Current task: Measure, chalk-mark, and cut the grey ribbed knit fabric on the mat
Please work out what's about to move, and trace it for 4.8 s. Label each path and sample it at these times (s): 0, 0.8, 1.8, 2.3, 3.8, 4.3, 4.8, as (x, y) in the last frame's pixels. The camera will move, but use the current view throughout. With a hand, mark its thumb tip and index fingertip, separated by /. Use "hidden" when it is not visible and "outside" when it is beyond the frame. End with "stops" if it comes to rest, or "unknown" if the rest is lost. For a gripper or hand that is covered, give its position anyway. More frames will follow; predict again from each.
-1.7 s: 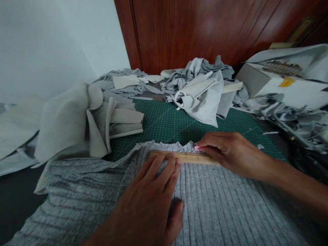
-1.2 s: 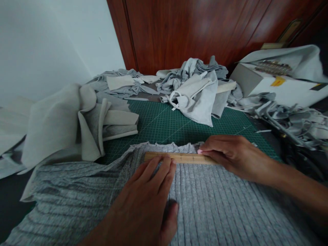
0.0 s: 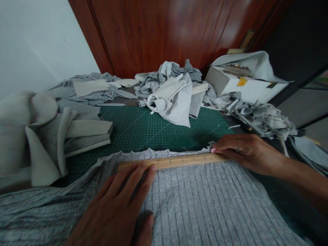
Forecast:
pink tailor's chalk: (213, 150) (207, 150) (178, 143) (163, 152) (229, 146) (240, 148) (255, 161)
left hand: (141, 211)/(156, 173) (155, 211)/(162, 174) (205, 219)/(181, 162) (189, 198)/(178, 167) unknown
right hand: (219, 152)/(212, 156) (208, 152)/(212, 153) (175, 145)/(181, 147) (165, 152)/(162, 158) (234, 146)/(229, 149) (243, 146)/(241, 151) (258, 161)/(249, 160)

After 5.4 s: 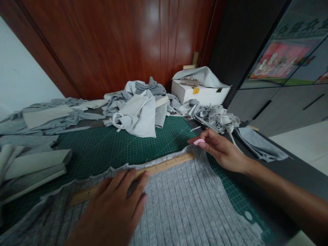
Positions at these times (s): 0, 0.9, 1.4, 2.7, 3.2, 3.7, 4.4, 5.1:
wooden ruler: (143, 174) (174, 192) (187, 173) (171, 167) (169, 165) (168, 163) (169, 162) (170, 161)
pink tailor's chalk: (199, 142) (202, 142) (201, 138) (199, 146) hidden hidden (199, 138) (202, 135)
left hand: (138, 194)/(148, 177) (169, 203)/(180, 189) (183, 182)/(189, 174) (175, 170)/(183, 170) (176, 166)/(179, 163) (185, 175)/(187, 163) (197, 206)/(192, 169) (197, 205)/(192, 170)

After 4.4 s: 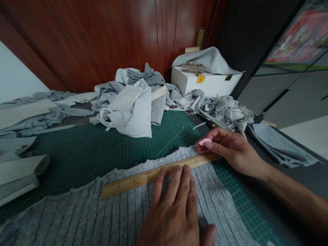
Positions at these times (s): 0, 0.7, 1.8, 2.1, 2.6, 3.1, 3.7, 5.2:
pink tailor's chalk: (205, 141) (209, 136) (172, 158) (172, 160) (181, 160) (204, 152) (189, 156) (214, 148)
left hand: (202, 226)/(195, 180) (201, 226)/(196, 180) (211, 228)/(197, 180) (213, 229)/(197, 180) (214, 230)/(196, 180) (213, 228)/(197, 180) stops
right hand: (204, 142)/(207, 144) (206, 135)/(212, 138) (174, 157)/(175, 164) (170, 161)/(173, 165) (184, 158)/(187, 167) (205, 151)/(209, 157) (192, 154)/(191, 162) (214, 144)/(217, 152)

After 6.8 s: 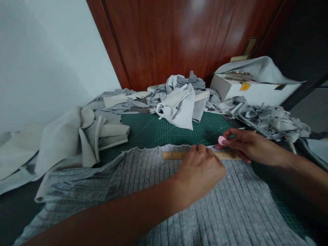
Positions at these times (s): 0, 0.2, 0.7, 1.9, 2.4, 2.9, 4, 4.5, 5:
wooden ruler: (202, 156) (200, 153) (207, 153) (222, 190) (252, 199) (247, 194) (244, 189) (246, 192) (244, 190)
pink tailor's chalk: (222, 140) (221, 140) (215, 137) (225, 138) (246, 134) (257, 128) (293, 191) (292, 187) (295, 208)
left hand: (210, 163)/(209, 162) (210, 160)/(207, 163) (201, 160)/(200, 161) (230, 177)/(224, 179) (266, 198)/(257, 200) (254, 185)/(253, 188) (270, 230)/(257, 183) outside/(259, 184) (272, 243)/(253, 182)
right hand: (220, 139)/(223, 146) (216, 142)/(222, 146) (209, 139)/(219, 141) (218, 139)/(227, 139) (239, 137)/(247, 136) (251, 128)/(259, 131) (296, 194)/(285, 196) (294, 187)/(289, 192) (299, 211)/(287, 209)

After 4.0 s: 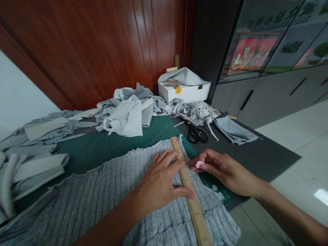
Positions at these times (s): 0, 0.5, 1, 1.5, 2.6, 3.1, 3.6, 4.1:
wooden ruler: (185, 176) (187, 177) (186, 176) (186, 176) (179, 180) (179, 182) (183, 180) (183, 181)
pink tailor's chalk: (200, 164) (198, 161) (197, 176) (201, 167) (185, 156) (177, 149) (178, 149) (176, 143)
left hand: (195, 200)/(187, 167) (198, 214)/(188, 167) (196, 210)/(185, 167) (195, 214)/(189, 169) (176, 218)/(178, 169) (189, 241)/(199, 213) (197, 242)/(211, 227) unknown
right hand: (199, 165)/(199, 170) (197, 161)/(200, 165) (198, 177)/(195, 179) (200, 168)/(198, 171) (183, 156)/(186, 158) (176, 149)/(178, 151) (176, 148)/(179, 151) (174, 143)/(178, 145)

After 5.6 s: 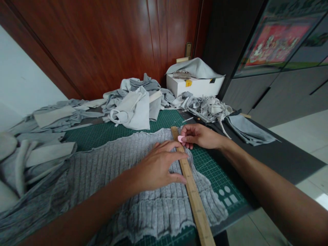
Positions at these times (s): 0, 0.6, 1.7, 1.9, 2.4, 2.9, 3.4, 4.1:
pink tailor's chalk: (181, 139) (181, 137) (182, 128) (181, 130) (179, 129) (178, 131) (180, 141) (178, 131)
left hand: (186, 185)/(190, 159) (187, 185)/(187, 159) (189, 180)/(184, 157) (189, 180)/(185, 155) (190, 180)/(183, 152) stops
right hand: (178, 140)/(184, 141) (177, 138)/(183, 139) (179, 127)/(183, 126) (178, 129)/(183, 128) (179, 129)/(180, 129) (180, 130)/(178, 130) (183, 137)/(182, 138) (180, 129)/(178, 131)

